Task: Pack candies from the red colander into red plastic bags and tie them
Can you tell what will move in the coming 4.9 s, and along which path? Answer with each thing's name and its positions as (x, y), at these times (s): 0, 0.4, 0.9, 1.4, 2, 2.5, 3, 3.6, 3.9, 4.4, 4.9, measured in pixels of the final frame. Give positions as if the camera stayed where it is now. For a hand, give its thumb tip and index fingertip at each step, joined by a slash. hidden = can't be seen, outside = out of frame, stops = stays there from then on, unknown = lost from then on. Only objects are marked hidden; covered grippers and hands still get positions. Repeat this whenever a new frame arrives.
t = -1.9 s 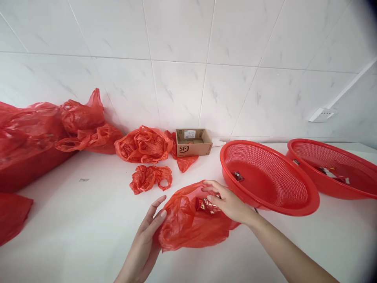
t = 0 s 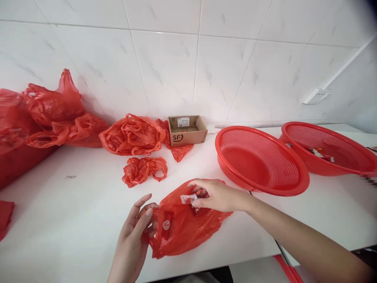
red plastic bag: (186, 220) (187, 216) (190, 218) (189, 219) (172, 229) (175, 242) (183, 227) (171, 206) (161, 231) (155, 227) (177, 226)
red colander: (261, 160) (260, 161) (259, 160) (270, 173) stops
white and red candy packet: (188, 200) (183, 216) (183, 216) (183, 216) (183, 216) (183, 216) hidden hidden hidden hidden hidden
left hand: (154, 205)/(151, 196) (144, 206)/(143, 196) (148, 210)/(145, 199) (143, 230)/(144, 230) (133, 223)/(140, 226) (118, 239)/(128, 195) unknown
right hand: (193, 204)/(189, 192) (240, 193)/(236, 177) (242, 180)/(235, 171) unknown

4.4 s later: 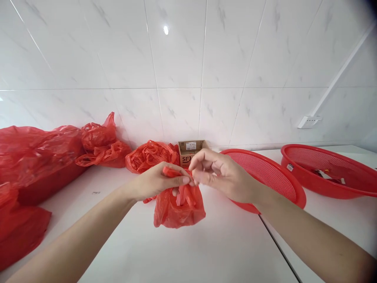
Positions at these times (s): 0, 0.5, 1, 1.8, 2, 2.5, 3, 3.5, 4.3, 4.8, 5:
red plastic bag: (179, 204) (190, 213) (182, 205) (186, 215) (187, 216) (188, 220) (188, 255) (196, 245) (194, 237) (188, 240) (189, 239)
left hand: (191, 177)/(191, 188) (179, 176)/(190, 173) (165, 218)/(173, 220) (173, 208)/(178, 202) (171, 209)/(177, 205) (172, 244)/(172, 261) (159, 244)/(164, 237) (178, 239)/(184, 242) (175, 242)/(185, 222) (171, 218)/(179, 220) (173, 226)/(178, 222)
right hand: (193, 172)/(192, 168) (189, 172)/(186, 180) (196, 168)/(198, 174) (190, 191)/(196, 195) (193, 189)/(199, 194) (198, 185)/(198, 187) (196, 201)/(199, 204) (208, 210)/(210, 219) (201, 199)/(203, 205) (196, 203)/(200, 210) (198, 199)/(202, 207)

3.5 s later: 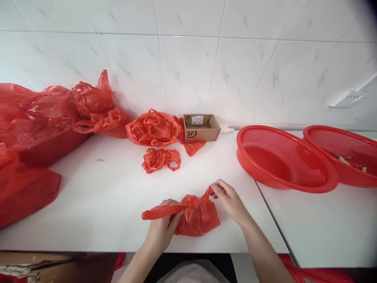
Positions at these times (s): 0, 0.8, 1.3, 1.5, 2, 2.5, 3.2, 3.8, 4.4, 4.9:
red plastic bag: (197, 215) (195, 208) (189, 210) (190, 209) (191, 203) (190, 204) (189, 200) (185, 196) (189, 193) (169, 199)
left hand: (180, 209)/(185, 211) (176, 210)/(186, 194) (173, 190)/(180, 192) (175, 198)/(180, 194) (175, 196)/(181, 188) (177, 185)/(183, 181) (175, 184)/(180, 180) (164, 185)/(169, 186) (173, 174)/(166, 163) (159, 190)/(160, 188)
right hand: (212, 186)/(212, 194) (205, 175)/(206, 180) (198, 178)/(202, 184) (201, 175)/(204, 182) (207, 173)/(210, 181) (196, 176)/(197, 179) (197, 174)/(198, 178) (207, 169)/(206, 173) (209, 167)/(210, 174) (211, 166)/(212, 170)

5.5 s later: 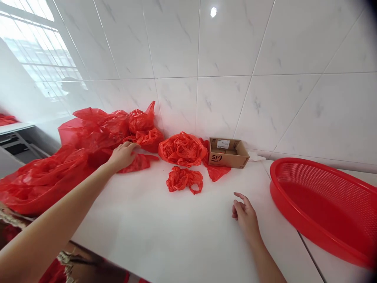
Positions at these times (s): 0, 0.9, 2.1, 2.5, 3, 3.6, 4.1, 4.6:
red plastic bag: (161, 191) (137, 162) stops
red plastic bag: (191, 179) (229, 180) (210, 194) (209, 206) (207, 220) (205, 235) (203, 245) (220, 230)
red colander with white sticker: outside outside outside outside outside (348, 174) (290, 206) (321, 210)
right hand: (233, 199)/(232, 194) (246, 181)/(243, 184) (267, 199)/(259, 196) outside outside outside/(374, 244) (310, 254)/(293, 248) (254, 258)/(241, 244)

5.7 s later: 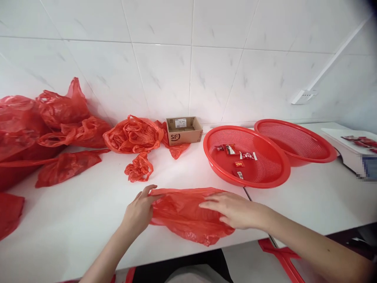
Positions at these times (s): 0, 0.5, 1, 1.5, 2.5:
red plastic bag: (191, 214) (207, 235) (197, 219) (189, 205) (192, 204)
dark red candy packet: (220, 148) (221, 147) (215, 140) (188, 190) (190, 201)
left hand: (145, 204)/(162, 197) (167, 229)/(175, 206) unknown
right hand: (223, 219)/(201, 207) (228, 157)/(221, 147) (215, 145)/(213, 144) (196, 195)/(184, 189) (226, 148)/(222, 144)

